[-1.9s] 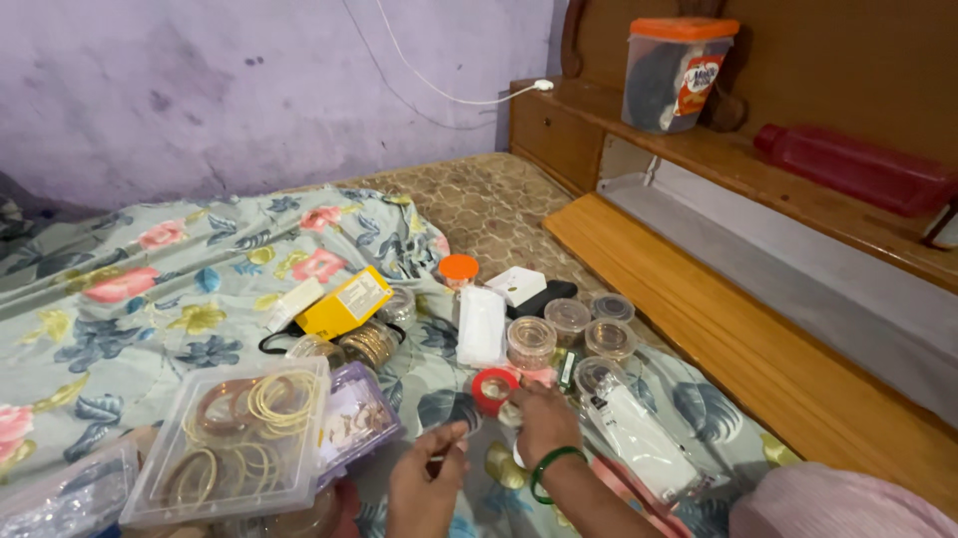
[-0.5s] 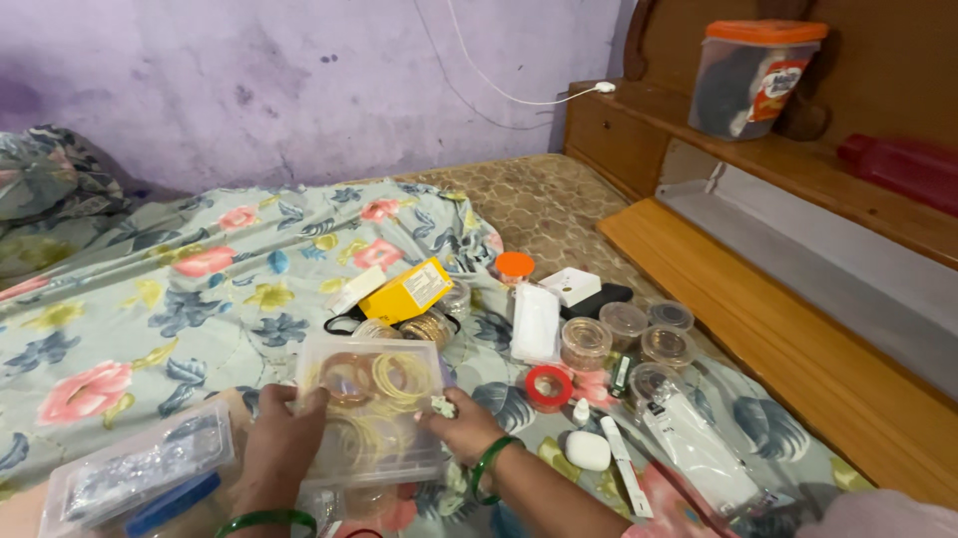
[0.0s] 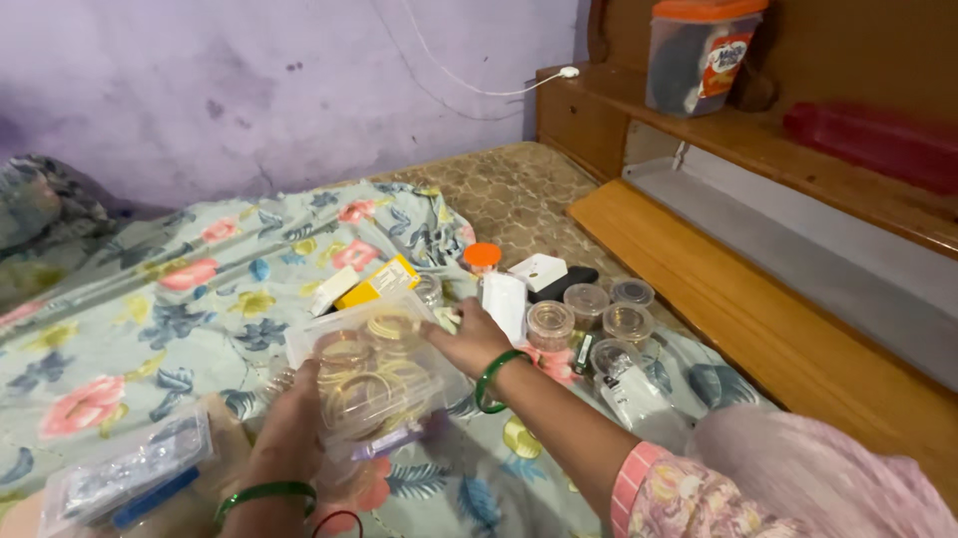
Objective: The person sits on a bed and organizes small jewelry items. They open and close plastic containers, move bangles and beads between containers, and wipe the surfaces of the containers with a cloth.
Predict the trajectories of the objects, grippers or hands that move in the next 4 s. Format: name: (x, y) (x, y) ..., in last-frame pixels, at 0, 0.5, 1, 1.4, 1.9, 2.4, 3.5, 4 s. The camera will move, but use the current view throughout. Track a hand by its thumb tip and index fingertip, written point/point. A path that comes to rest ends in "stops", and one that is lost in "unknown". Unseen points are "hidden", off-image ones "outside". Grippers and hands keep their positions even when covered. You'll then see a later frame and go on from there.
clear plastic box of gold bangles: (374, 371) (372, 343) (343, 340) (253, 360) (274, 374) (274, 360) (388, 415) (357, 378)
small pale green cloth: (446, 318) (360, 326) (240, 338) (262, 350) (313, 314) (353, 311) (332, 292) (429, 286)
left hand: (313, 357)/(343, 376) (327, 316)/(348, 348) (257, 364)/(275, 359) (178, 377)/(218, 379) (199, 376)/(251, 388) (189, 381)/(237, 368) (356, 385)/(319, 353) (285, 357)/(268, 355)
right hand: (422, 334)/(455, 311) (366, 276)/(380, 252) (257, 355)/(242, 311) (272, 364)/(273, 321) (317, 319)/(326, 278) (361, 322)/(369, 287) (350, 286)/(356, 309) (420, 290)/(397, 304)

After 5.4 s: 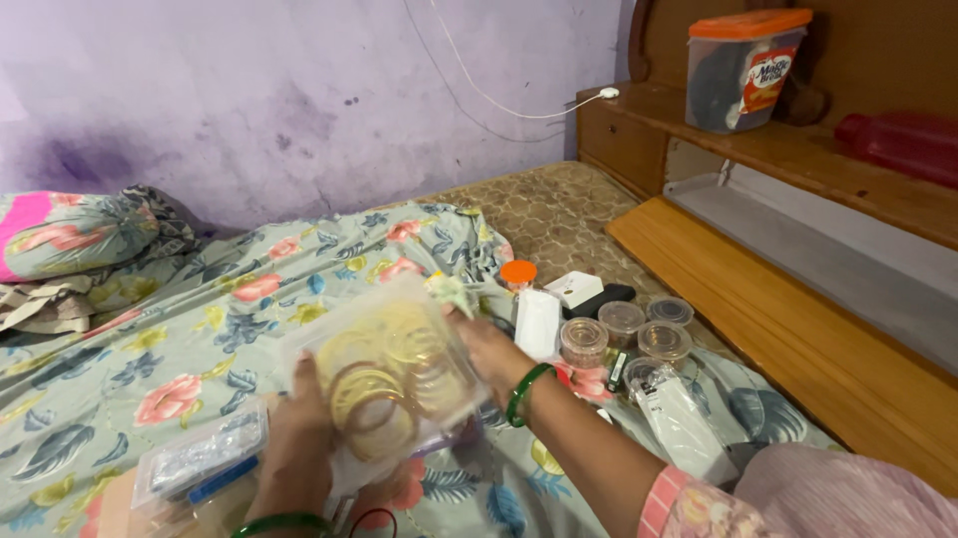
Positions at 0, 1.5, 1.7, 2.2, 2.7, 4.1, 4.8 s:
clear plastic box of gold bangles: (386, 381) (426, 290) (410, 285) (420, 340) (412, 373) (478, 382) (480, 475)
small pale green cloth: (452, 293) hidden hidden (485, 284) (477, 308) (540, 358) (512, 450)
left hand: (300, 351)/(327, 396) (372, 339)/(414, 337) (345, 339)/(387, 340) (407, 435)/(351, 369) (331, 351)/(360, 373) (386, 377)/(410, 379) (378, 395)/(399, 400)
right hand: (446, 308)/(429, 319) (470, 288)/(443, 286) (438, 333)/(412, 329) (475, 274)/(441, 291) (452, 324)/(451, 336) (520, 366)/(511, 377) (506, 464)/(505, 465)

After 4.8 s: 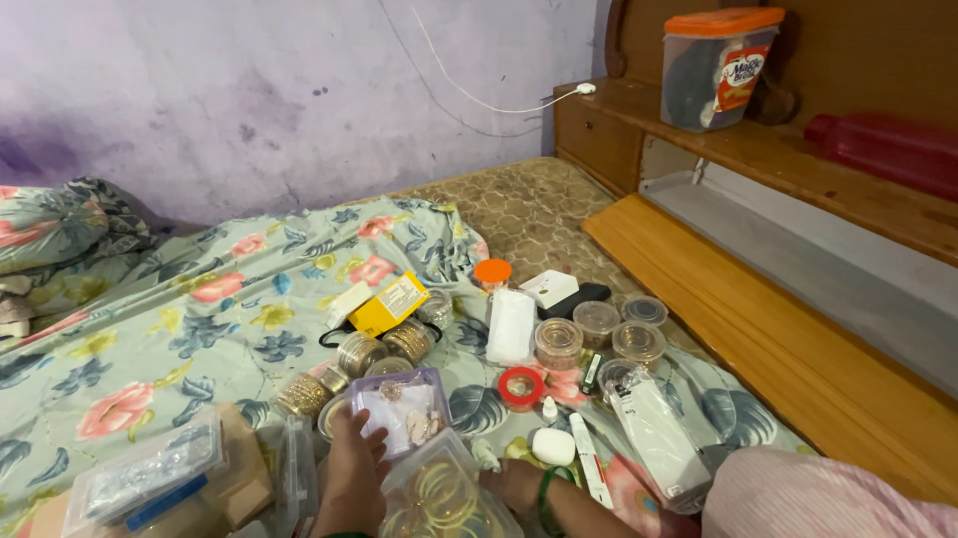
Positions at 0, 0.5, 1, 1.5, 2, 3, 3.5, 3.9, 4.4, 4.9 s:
clear plastic box of gold bangles: (446, 501) (418, 512) stops
small pale green cloth: (486, 459) (450, 406) (443, 393) (366, 367) (362, 377) (347, 355) (364, 371) (431, 370) (426, 401) (434, 323)
purple plastic jewelry box: (401, 411) (370, 377) (352, 357) (375, 354) (353, 400) hidden hidden hidden (181, 434) (217, 439)
left hand: (343, 409)/(368, 412) (355, 406)/(345, 420) (382, 426)/(359, 435) (369, 384)/(368, 387) (351, 378)/(339, 392) (381, 397)/(356, 394) (405, 406)/(391, 395) (355, 409)/(349, 388) (269, 384)/(287, 388) (329, 378)/(345, 388)
right hand: (479, 475)/(479, 475) (443, 419)/(449, 413) (435, 403)/(449, 383) (377, 377)/(374, 343) (371, 386)/(369, 353) (354, 342)/(348, 358) (360, 356)/(333, 353) (418, 370)/(404, 378) (420, 347)/(394, 362) (400, 331)/(406, 331)

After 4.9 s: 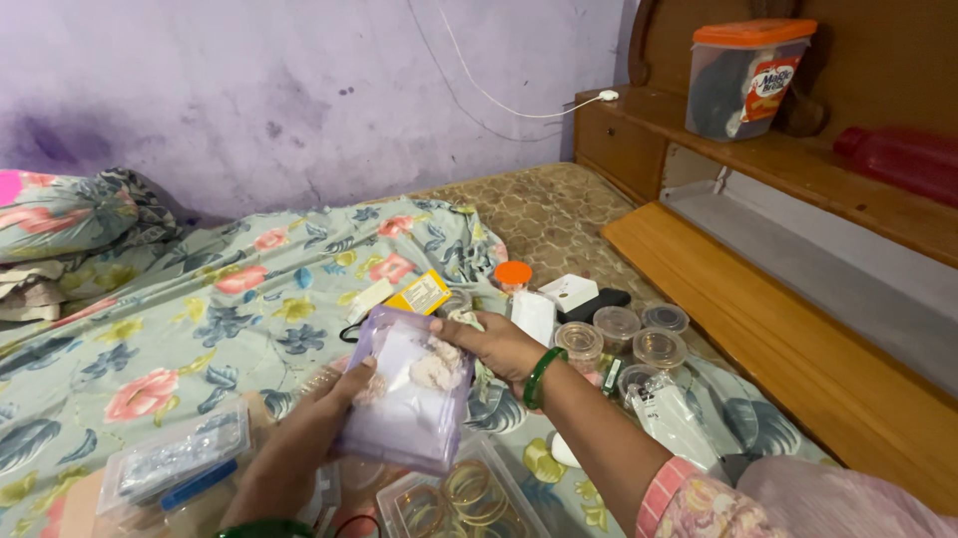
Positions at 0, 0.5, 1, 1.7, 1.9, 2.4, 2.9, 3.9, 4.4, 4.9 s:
small pale green cloth: (465, 321) (443, 339) (480, 332) (482, 357) (472, 346) (468, 388) (477, 403) (490, 425) (421, 445) (352, 502)
purple plastic jewelry box: (407, 389) (380, 375) (416, 391) (397, 370) (396, 353) (419, 345) (440, 366) (447, 462) (460, 461) (453, 466)
left hand: (363, 371)/(374, 382) (323, 365)/(366, 373) (341, 369)/(360, 373) (346, 385)/(369, 387) (354, 376)/(376, 366) (369, 380)/(399, 367) (399, 394)/(423, 378) (403, 455)/(383, 460) (383, 462)/(384, 466) (311, 499)/(318, 476)
right hand: (434, 327)/(436, 329) (426, 340)/(415, 349) (458, 342)/(459, 339) (482, 322)/(456, 321) (500, 323)/(471, 304) (460, 345)/(421, 345) (488, 308)/(451, 312) (487, 383)/(483, 398) (418, 458)/(418, 433) (366, 517)/(345, 482)

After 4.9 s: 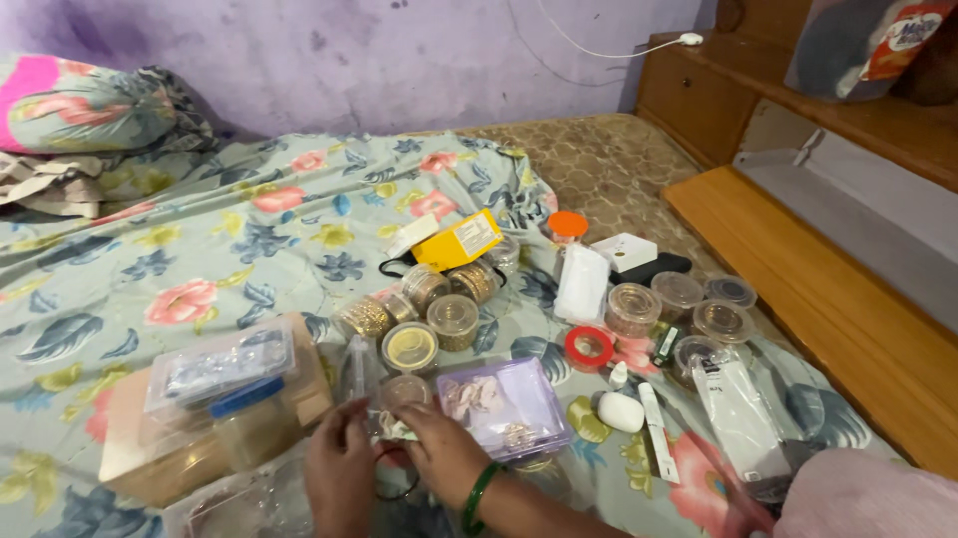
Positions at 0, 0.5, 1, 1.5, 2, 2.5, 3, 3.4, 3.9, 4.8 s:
small pale green cloth: (395, 427) (354, 475) (360, 452) (494, 325) (548, 329) (411, 361) (507, 351) (443, 361) (487, 376) (558, 336)
clear plastic box of silver and red bangles: (239, 505) (272, 503) (276, 512) (421, 392) (489, 387) (505, 376) (481, 384) (495, 374) (465, 384) (500, 361)
left hand: (354, 419)/(360, 398) (252, 493)/(162, 513) (228, 496)/(159, 519) (349, 403)/(324, 390) (430, 373)/(410, 356) (406, 378)/(406, 359) (420, 379)/(404, 357) (421, 376)/(405, 358) (412, 381)/(396, 360) (454, 332)/(432, 344)
right hand: (407, 443)/(389, 408) (341, 497)/(346, 467) (342, 471)/(355, 439) (471, 336)/(477, 331) (523, 331)/(551, 311) (423, 383)/(414, 343) (513, 355)/(517, 323) (454, 366)/(450, 332) (494, 390)/(497, 354) (568, 350)/(560, 334)

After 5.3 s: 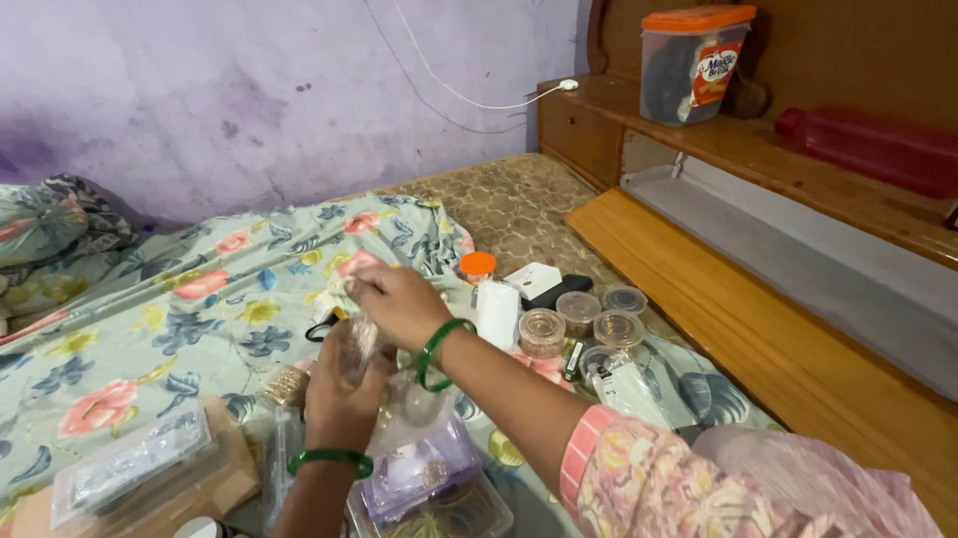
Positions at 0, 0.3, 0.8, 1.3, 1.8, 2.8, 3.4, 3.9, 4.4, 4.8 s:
small pale green cloth: (338, 291) (333, 314) (422, 303) (438, 342) (476, 333) (449, 352) (431, 401) (480, 345) (452, 365) (448, 370)
clear plastic box of silver and red bangles: (386, 386) (377, 398) (399, 393) (412, 386) (396, 385) (372, 330) (368, 339) (398, 404) (411, 422) (412, 427)
left hand: (386, 356)/(356, 323) (378, 366)/(347, 331) (382, 388)/(348, 387) (425, 376)/(377, 344) (366, 342)/(349, 354) (302, 352)/(346, 331) (286, 362)/(348, 388) (325, 378)/(338, 397) (357, 391)/(351, 407) (358, 398)/(341, 411)
right hand: (350, 290)/(356, 298) (341, 313)/(344, 322) (427, 301)/(427, 297) (433, 310)/(417, 313) (469, 313)/(449, 311) (446, 296)/(416, 290) (426, 355)/(393, 354) (478, 339)/(465, 333) (455, 368)/(465, 380) (451, 373)/(461, 380)

